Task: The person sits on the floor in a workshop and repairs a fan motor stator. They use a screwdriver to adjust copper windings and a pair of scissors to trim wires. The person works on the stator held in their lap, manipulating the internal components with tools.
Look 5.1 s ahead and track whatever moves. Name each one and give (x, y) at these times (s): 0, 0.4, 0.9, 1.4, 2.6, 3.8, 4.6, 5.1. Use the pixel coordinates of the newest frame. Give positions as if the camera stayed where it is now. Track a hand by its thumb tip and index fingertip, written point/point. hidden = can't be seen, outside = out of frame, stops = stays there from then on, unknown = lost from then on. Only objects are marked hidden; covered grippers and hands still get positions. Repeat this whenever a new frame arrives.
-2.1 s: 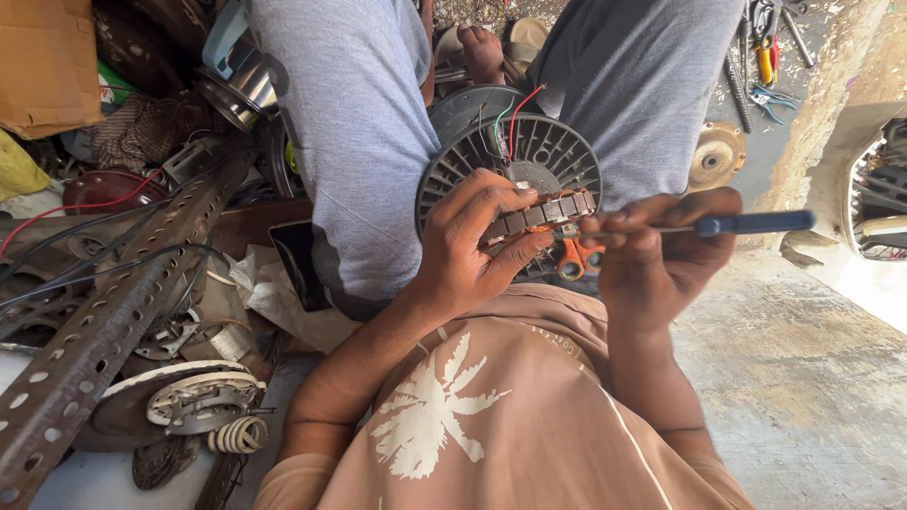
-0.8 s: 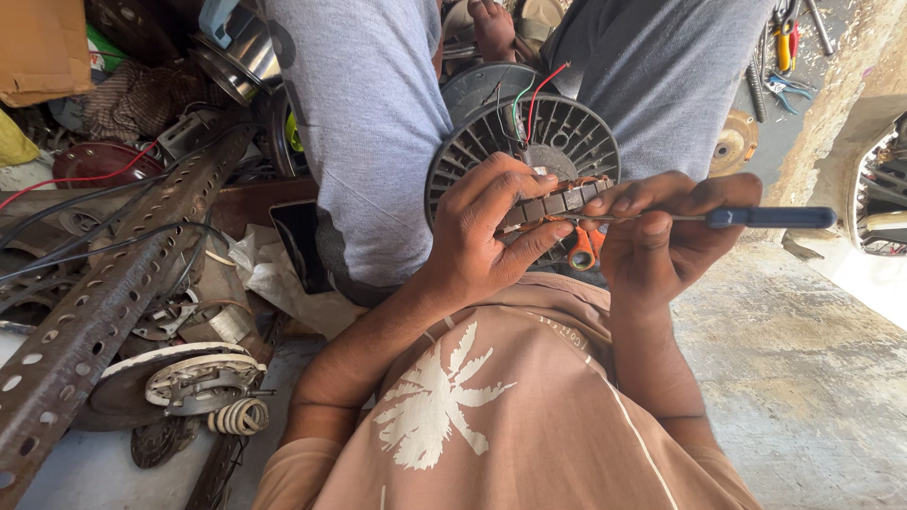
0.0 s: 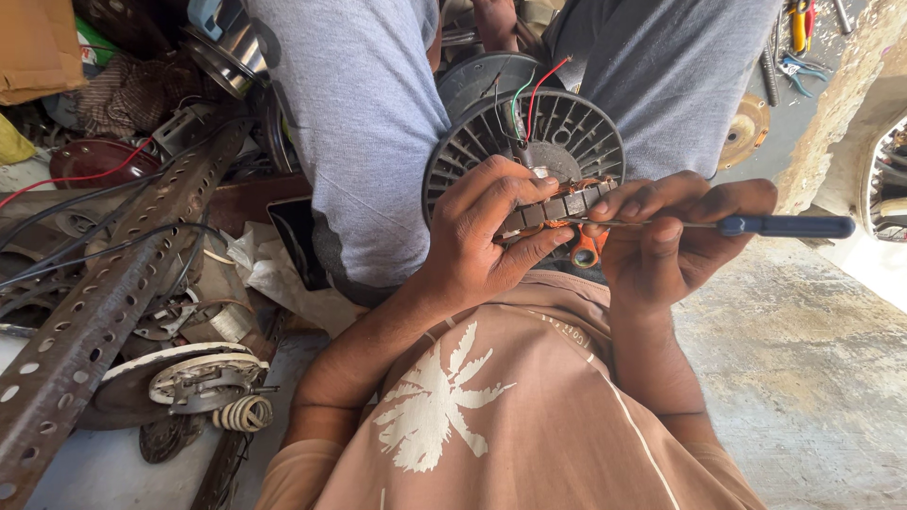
fan motor stator with copper windings: (557, 208) (557, 209) (555, 208) (554, 209) (537, 216) (513, 214) (535, 226) (535, 226)
blue-handled screwdriver: (727, 225) (729, 214) (725, 217) (720, 232) (579, 163) (594, 188) stops
left hand: (573, 236)/(547, 188) (573, 236)/(547, 189) (571, 233)/(545, 186) (567, 237)/(543, 186) (534, 232)/(514, 189) (488, 236)/(474, 203) outside outside
right hand: (672, 223)/(709, 204) (674, 219)/(708, 200) (671, 220)/(710, 198) (666, 229)/(709, 209) (599, 214)/(594, 175) outside outside outside

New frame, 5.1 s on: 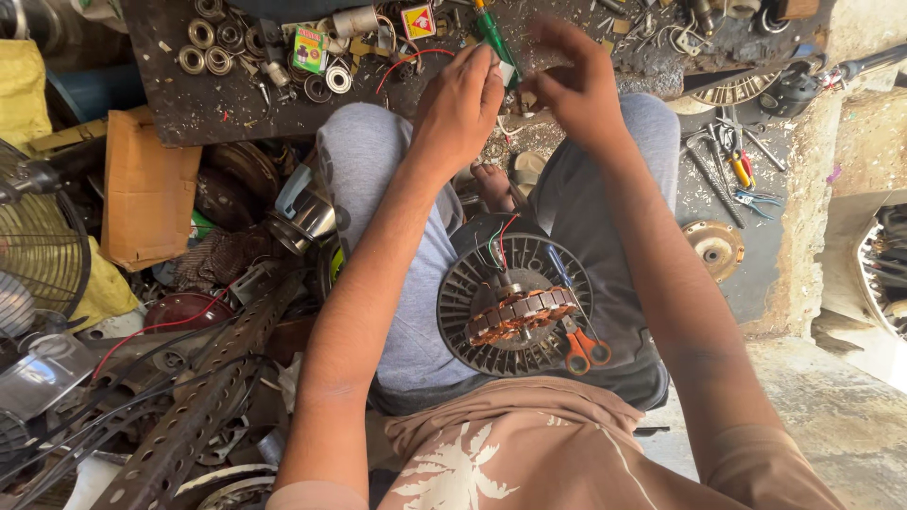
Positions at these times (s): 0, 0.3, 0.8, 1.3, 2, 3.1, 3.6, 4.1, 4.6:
left hand: (498, 65)/(492, 64) (515, 83)/(505, 88) (476, 218)/(462, 226) (515, 433)/(508, 429) (482, 408)/(480, 409) (326, 293)/(314, 280) (317, 354)/(286, 336) (352, 356)/(334, 327) (354, 342)/(339, 317)
right hand: (541, 74)/(539, 33) (523, 76)/(527, 72) (587, 219)/(594, 220) (533, 429)/(533, 411) (521, 399)/(519, 390) (579, 143)/(579, 125) (538, 180)/(534, 166) (515, 58)/(545, 12) (510, 33)/(527, 13)

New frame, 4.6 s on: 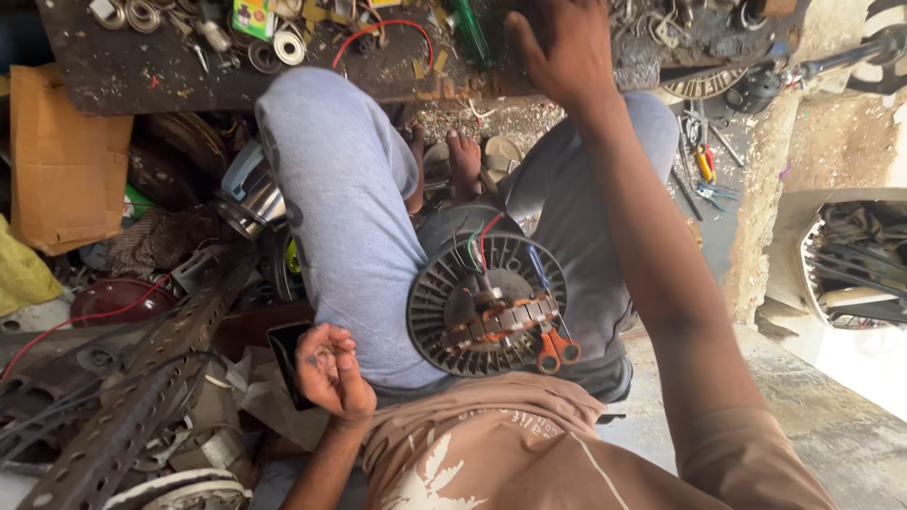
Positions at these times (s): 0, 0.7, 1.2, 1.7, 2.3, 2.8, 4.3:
orange-handled scissors: (553, 341) (553, 341) (553, 341) (553, 341) (553, 341) (574, 339) (548, 420)
small white insulation paper piece: hidden hidden hidden hidden hidden (488, 409) (510, 412)
left hand: (344, 353)/(327, 325) (344, 348)/(329, 322) (344, 340)/(323, 313) (388, 376)/(380, 374) (545, 444)/(537, 436) (481, 414)/(480, 405) (504, 415)/(509, 405)
right hand: (522, 20)/(542, 0) (546, 29)/(553, 11) (533, 76)/(528, 59) (612, 90)/(634, 78) (552, 425)/(553, 418) (567, 373)/(583, 340) (533, 462)/(529, 406)

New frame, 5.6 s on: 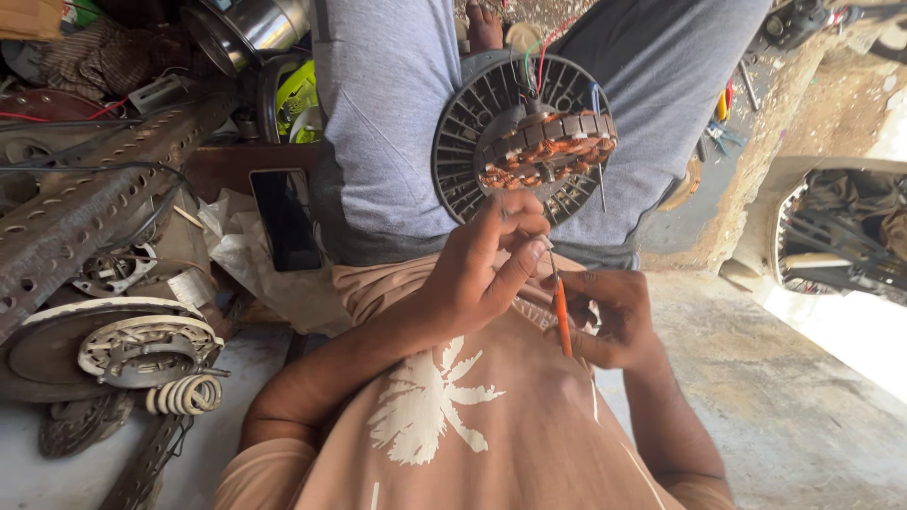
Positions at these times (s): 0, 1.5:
orange-handled scissors: (560, 297) (557, 233)
right hand: (551, 331)/(551, 282) (561, 263)/(562, 253)

